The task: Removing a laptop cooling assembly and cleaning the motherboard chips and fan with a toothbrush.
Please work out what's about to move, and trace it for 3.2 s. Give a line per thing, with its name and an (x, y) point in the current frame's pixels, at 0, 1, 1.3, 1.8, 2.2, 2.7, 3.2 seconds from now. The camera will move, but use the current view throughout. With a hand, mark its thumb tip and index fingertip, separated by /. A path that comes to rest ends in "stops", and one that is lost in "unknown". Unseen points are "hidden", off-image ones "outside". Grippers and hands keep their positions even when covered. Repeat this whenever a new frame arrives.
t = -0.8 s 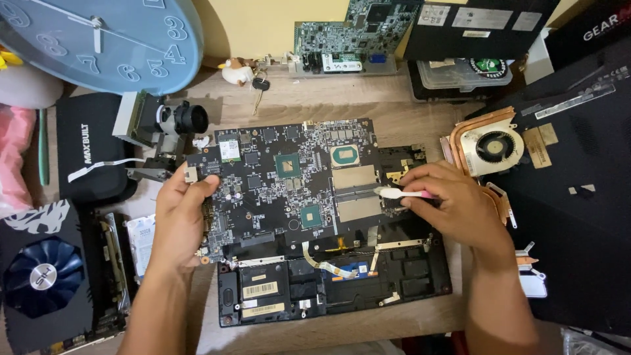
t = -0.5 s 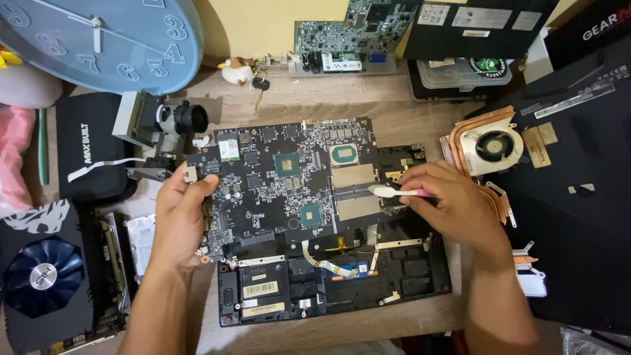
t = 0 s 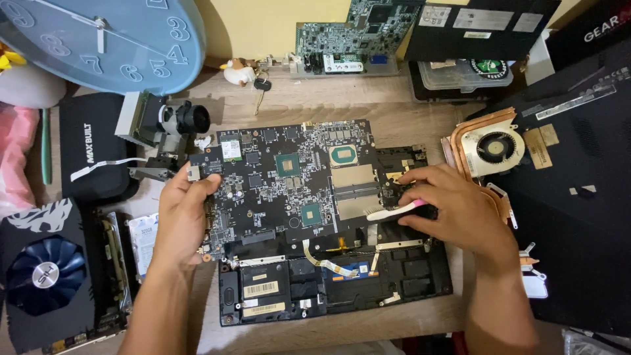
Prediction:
black laptop motherboard: (297, 185) (297, 185) (298, 185) (305, 189) (308, 193) (314, 216) (309, 210)
pink and white toothbrush: (402, 209) (441, 175) (495, 167) (439, 189) (502, 160) (377, 154) (385, 135)
left hand: (214, 183)/(218, 155) (215, 178)/(220, 152) (216, 178)/(223, 155) (222, 180)/(225, 150) (226, 183)/(227, 153) (223, 197)/(235, 171) (225, 190)/(237, 160)
right hand: (402, 219)/(405, 207) (425, 179)/(424, 162) (454, 161)/(450, 156) (414, 208)/(410, 181) (452, 158)/(456, 142) (372, 167)/(375, 179) (370, 170)/(361, 158)

